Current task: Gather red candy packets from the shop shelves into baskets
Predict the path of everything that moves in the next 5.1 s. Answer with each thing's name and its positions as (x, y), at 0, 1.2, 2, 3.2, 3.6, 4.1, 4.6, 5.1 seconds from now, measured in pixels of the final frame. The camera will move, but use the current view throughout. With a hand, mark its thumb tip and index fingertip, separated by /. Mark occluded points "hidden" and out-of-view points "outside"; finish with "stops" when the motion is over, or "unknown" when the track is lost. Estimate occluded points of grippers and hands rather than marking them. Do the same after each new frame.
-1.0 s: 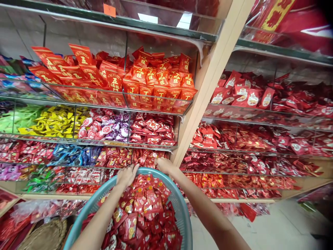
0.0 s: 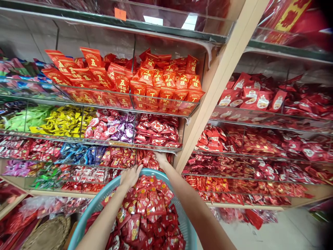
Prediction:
small red candy packet: hidden hidden (158, 201) (158, 167) hidden hidden hidden hidden
small red candy packet: hidden hidden hidden hidden (167, 196) (174, 193) (160, 168) hidden
right hand: (152, 149)/(153, 151) (165, 206)/(162, 207) (163, 208)/(159, 209) (157, 166)/(160, 168) (169, 197)/(171, 197) (181, 199)/(180, 199) (162, 171)/(162, 174) (151, 150)/(150, 151)

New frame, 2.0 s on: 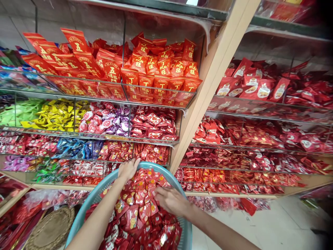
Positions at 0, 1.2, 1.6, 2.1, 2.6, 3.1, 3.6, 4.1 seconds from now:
small red candy packet: (155, 192) (155, 160) hidden hidden hidden hidden hidden hidden
small red candy packet: hidden hidden (163, 188) (171, 185) (157, 161) hidden hidden hidden
right hand: (159, 199)/(156, 200) (154, 159)/(157, 161) (165, 189)/(167, 189) (177, 190)/(177, 190) (159, 164)/(159, 167) (148, 143)/(147, 145) unknown

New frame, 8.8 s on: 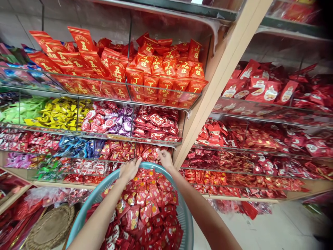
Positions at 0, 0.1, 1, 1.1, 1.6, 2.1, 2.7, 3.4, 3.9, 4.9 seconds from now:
small red candy packet: hidden hidden (149, 176) (148, 174) (146, 161) (140, 161) (140, 162) (146, 159) (141, 159) (150, 160)
left hand: (141, 159)/(138, 163) (141, 159)/(138, 163) (142, 160)/(138, 163) (142, 160)/(138, 163) (138, 163)/(139, 161) (136, 162)/(135, 165) (137, 162)/(134, 167) (136, 161)/(135, 167) (141, 167)/(139, 169) (137, 162)/(133, 168)
right hand: (157, 151)/(158, 155) (157, 151)/(158, 155) (148, 175)/(151, 174) (149, 171)/(152, 171) (150, 155)/(152, 158) (142, 154)/(144, 156) (141, 153)/(142, 155) (148, 153)/(147, 155) (150, 151)/(148, 154) (155, 157)/(154, 160)

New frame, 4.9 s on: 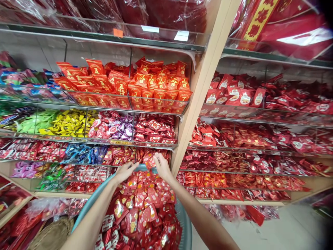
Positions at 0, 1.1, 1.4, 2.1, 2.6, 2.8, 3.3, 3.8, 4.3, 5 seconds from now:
blue plastic basket of red candies: (134, 218) (138, 211) (136, 211) (134, 213) (133, 213) (133, 211) (135, 210) (135, 208) (135, 211) (135, 212)
small red candy packet: hidden hidden hidden (153, 183) (151, 196) (157, 192) (153, 158) (151, 154) hidden hidden
left hand: (138, 164)/(135, 170) (143, 167)/(140, 164) stops
right hand: (155, 158)/(154, 162) (150, 151)/(151, 156) (149, 150)/(150, 153) (156, 174)/(157, 176) (154, 192)/(156, 192) (153, 192)/(156, 191) (152, 158)/(153, 160) (149, 154)/(148, 154) (153, 152)/(153, 154) (157, 179)/(156, 179)

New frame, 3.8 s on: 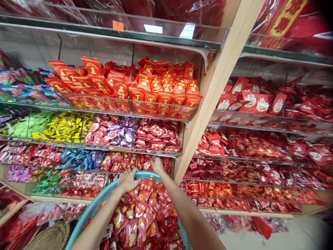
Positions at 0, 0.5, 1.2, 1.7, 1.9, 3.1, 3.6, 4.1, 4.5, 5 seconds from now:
small red candy packet: hidden hidden (156, 192) (157, 167) hidden hidden hidden hidden hidden hidden
small red candy packet: hidden hidden hidden hidden hidden (151, 174) (150, 170) (142, 160) hidden hidden
left hand: (140, 178)/(138, 173) (141, 178)/(138, 173) (141, 178)/(138, 173) (141, 178)/(139, 172) (140, 178)/(138, 172) (140, 169)/(137, 167) stops
right hand: (151, 160)/(149, 160) (155, 159)/(155, 161) (159, 192)/(158, 191) (156, 169)/(158, 169) (154, 167)/(158, 169) (156, 175)/(156, 177) (147, 168)/(149, 172) (142, 159)/(146, 164) (151, 160)/(151, 164) (161, 177)/(164, 181)

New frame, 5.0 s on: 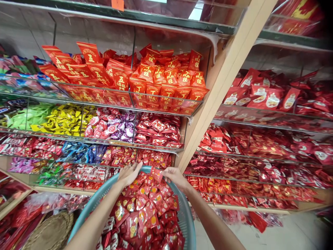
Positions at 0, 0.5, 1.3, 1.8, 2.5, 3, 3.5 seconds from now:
small red candy packet: (157, 174) (161, 175) (159, 161) hidden hidden hidden hidden
right hand: (162, 172)/(165, 176) (166, 171)/(169, 176) (160, 159)/(159, 161) (140, 152)/(142, 154) (155, 154)/(154, 156) (156, 183)/(158, 187) (191, 198)/(190, 195)

